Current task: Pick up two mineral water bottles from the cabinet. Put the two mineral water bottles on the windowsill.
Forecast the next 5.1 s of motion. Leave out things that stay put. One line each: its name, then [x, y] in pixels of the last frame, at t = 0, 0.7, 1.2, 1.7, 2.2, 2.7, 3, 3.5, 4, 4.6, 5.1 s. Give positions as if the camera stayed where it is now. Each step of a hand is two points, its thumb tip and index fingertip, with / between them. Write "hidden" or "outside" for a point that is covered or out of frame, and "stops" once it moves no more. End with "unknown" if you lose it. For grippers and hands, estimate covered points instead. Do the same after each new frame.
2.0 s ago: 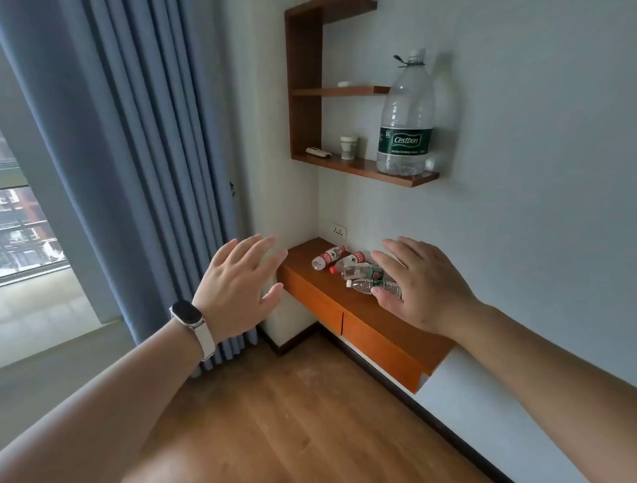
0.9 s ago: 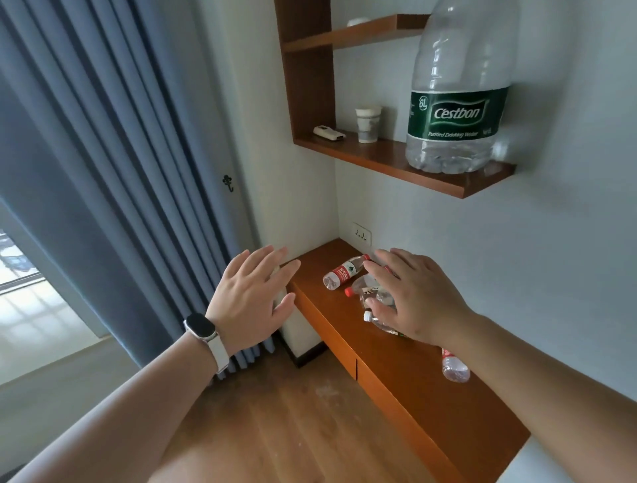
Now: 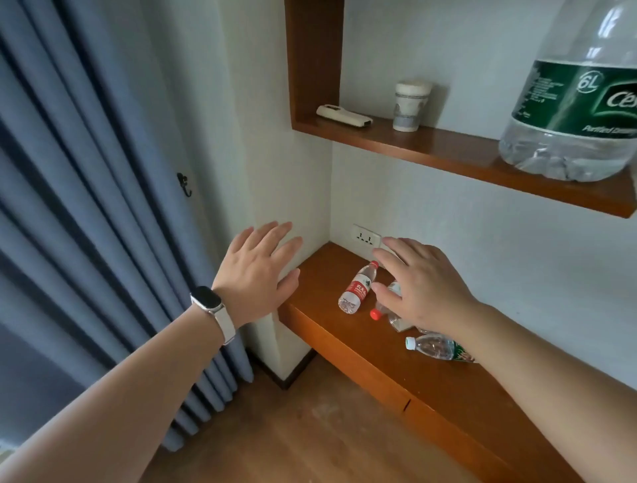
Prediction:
red-label water bottle with red cap: [358, 288] [358, 288] [358, 288] [358, 288] [364, 287] [355, 277] [353, 258] [356, 230] [356, 226] [283, 253] [154, 321]
red-label water bottle with red cap: [386, 302] [386, 302] [386, 302] [386, 302] [392, 293] [387, 287] [384, 271] [381, 245] [392, 240] [328, 244] [220, 297]
left hand: [292, 271]/[295, 243] [352, 242]/[352, 225] [368, 261]/[369, 249] [365, 283]/[368, 268] [371, 291]/[363, 288] [359, 280]/[356, 278] [355, 263]/[355, 257] [357, 238]/[356, 228] [362, 234]/[357, 221] [297, 257]/[279, 252] [181, 319]/[152, 322]
right hand: [374, 282]/[376, 257] [389, 253]/[393, 240] [396, 266]/[400, 256] [394, 284]/[405, 278] [385, 281]/[407, 284] [381, 274]/[402, 278] [378, 263]/[396, 262] [376, 240]/[390, 236] [384, 237]/[394, 231] [322, 242]/[322, 231] [214, 300]/[208, 281]

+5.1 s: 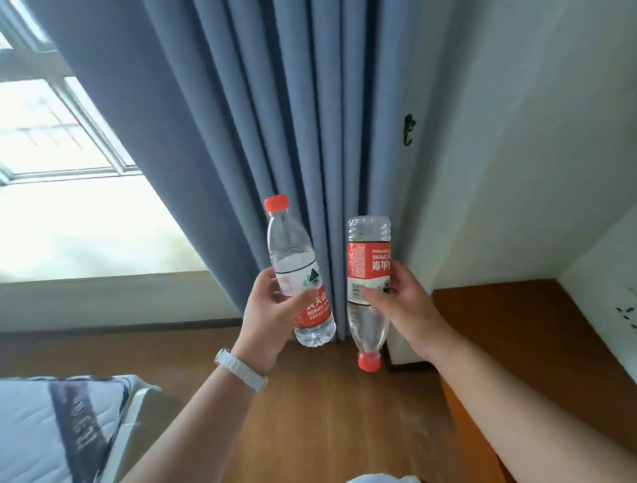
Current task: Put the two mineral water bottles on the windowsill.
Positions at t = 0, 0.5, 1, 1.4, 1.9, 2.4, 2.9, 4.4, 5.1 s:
red-label water bottle with red cap: [299, 275] [66, 335] outside outside outside outside outside outside outside
red-label water bottle with red cap: [368, 289] [166, 324] [25, 345] [38, 306] [75, 221] [59, 205] outside outside outside
left hand: [318, 294]/[297, 274] [75, 355]/[75, 324] outside outside [11, 243]/outside outside outside outside outside
right hand: [359, 293]/[366, 265] [139, 336]/[142, 309] outside outside/[14, 289] [44, 216]/[62, 204] [37, 199]/[43, 188] outside outside outside

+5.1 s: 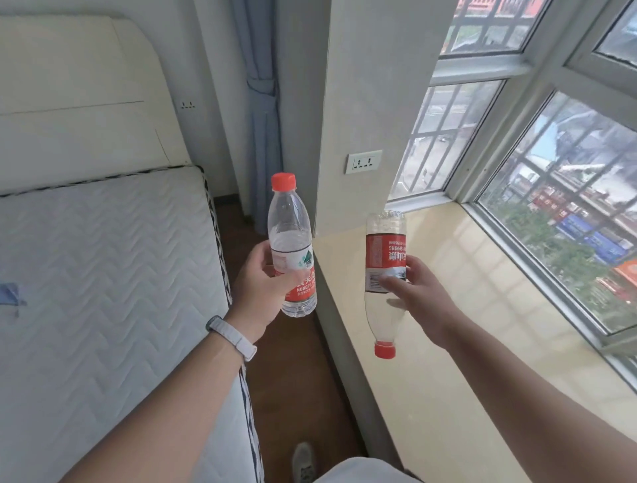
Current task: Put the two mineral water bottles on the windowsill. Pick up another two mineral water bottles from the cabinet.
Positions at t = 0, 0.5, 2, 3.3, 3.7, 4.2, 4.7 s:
red-label water bottle with red cap: [292, 249] [326, 204] [388, 205] [386, 204] [391, 187] stops
red-label water bottle with red cap: [385, 281] [393, 248] [402, 250] [392, 254] stops
left hand: [307, 270]/[288, 243] [334, 224]/[323, 204] [386, 222]/[381, 209] [381, 217]/[375, 201] [382, 205]/[384, 191] [400, 170]/[401, 166] [403, 147]/[412, 136]
right hand: [379, 280]/[382, 260] [389, 237]/[395, 227] [400, 233]/[412, 235] [398, 235]/[405, 242] [414, 207]/[420, 207] [432, 186]/[440, 180] [438, 165]/[449, 167]

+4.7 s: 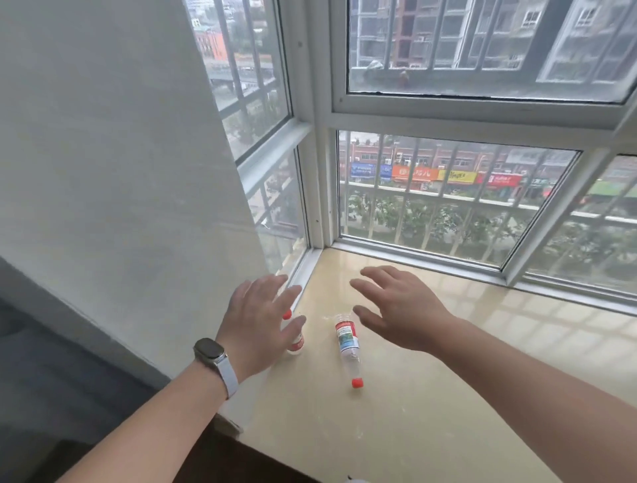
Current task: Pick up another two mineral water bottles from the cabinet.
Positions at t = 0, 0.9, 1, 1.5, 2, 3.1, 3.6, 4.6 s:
left hand: [299, 318]/[294, 291] [392, 327]/[399, 298] [440, 338]/[448, 308] outside unknown
right hand: [359, 312]/[360, 294] [471, 363]/[484, 333] [536, 392]/[549, 361] outside unknown

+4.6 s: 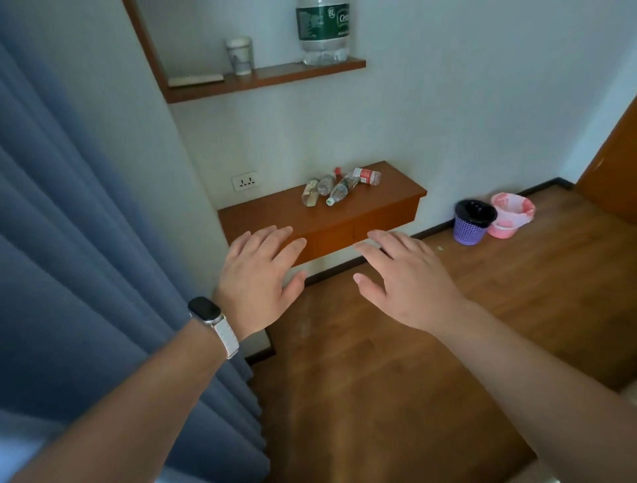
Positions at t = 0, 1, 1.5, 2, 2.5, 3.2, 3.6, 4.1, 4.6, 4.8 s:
square clear bottle with green neck band: [311, 192] [311, 192] [311, 192] [311, 192] [311, 192] [311, 192] [313, 191] [308, 192] [302, 181] [298, 174]
green-label water bottle with white cap: [327, 183] [327, 183] [327, 183] [327, 183] [327, 183] [327, 183] [326, 183] [325, 187] [329, 173] [327, 167]
left hand: [300, 270]/[295, 242] [287, 173]/[288, 164] [307, 165]/[304, 155] [334, 143]/[327, 140] [315, 158]/[308, 160] [311, 182]/[306, 182] [318, 190]/[308, 190] [312, 191]/[304, 191] [306, 181]/[300, 178] [304, 174]/[297, 172]
right hand: [357, 276]/[360, 251] [315, 167]/[324, 160] [332, 154]/[335, 151] [352, 140]/[351, 139] [326, 149]/[325, 150] [320, 169]/[324, 164] [318, 178]/[330, 167] [319, 175]/[333, 178] [321, 165]/[327, 164] [319, 160]/[323, 156]

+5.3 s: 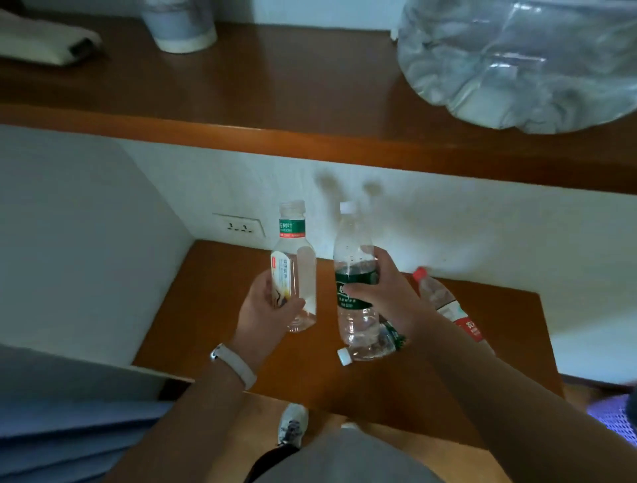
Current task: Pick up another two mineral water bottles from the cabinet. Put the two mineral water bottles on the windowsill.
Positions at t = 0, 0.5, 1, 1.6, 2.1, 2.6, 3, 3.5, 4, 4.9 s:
square clear bottle with green neck band: [294, 270] [229, 329] [52, 461] outside hidden hidden hidden hidden hidden hidden
green-label water bottle with white cap: [356, 279] [312, 310] [166, 397] outside outside outside hidden hidden hidden hidden
left hand: [301, 300]/[286, 274] [256, 363]/[217, 338] outside outside unknown
right hand: [343, 294]/[356, 253] [304, 336]/[299, 289] [148, 454]/[138, 385] outside unknown

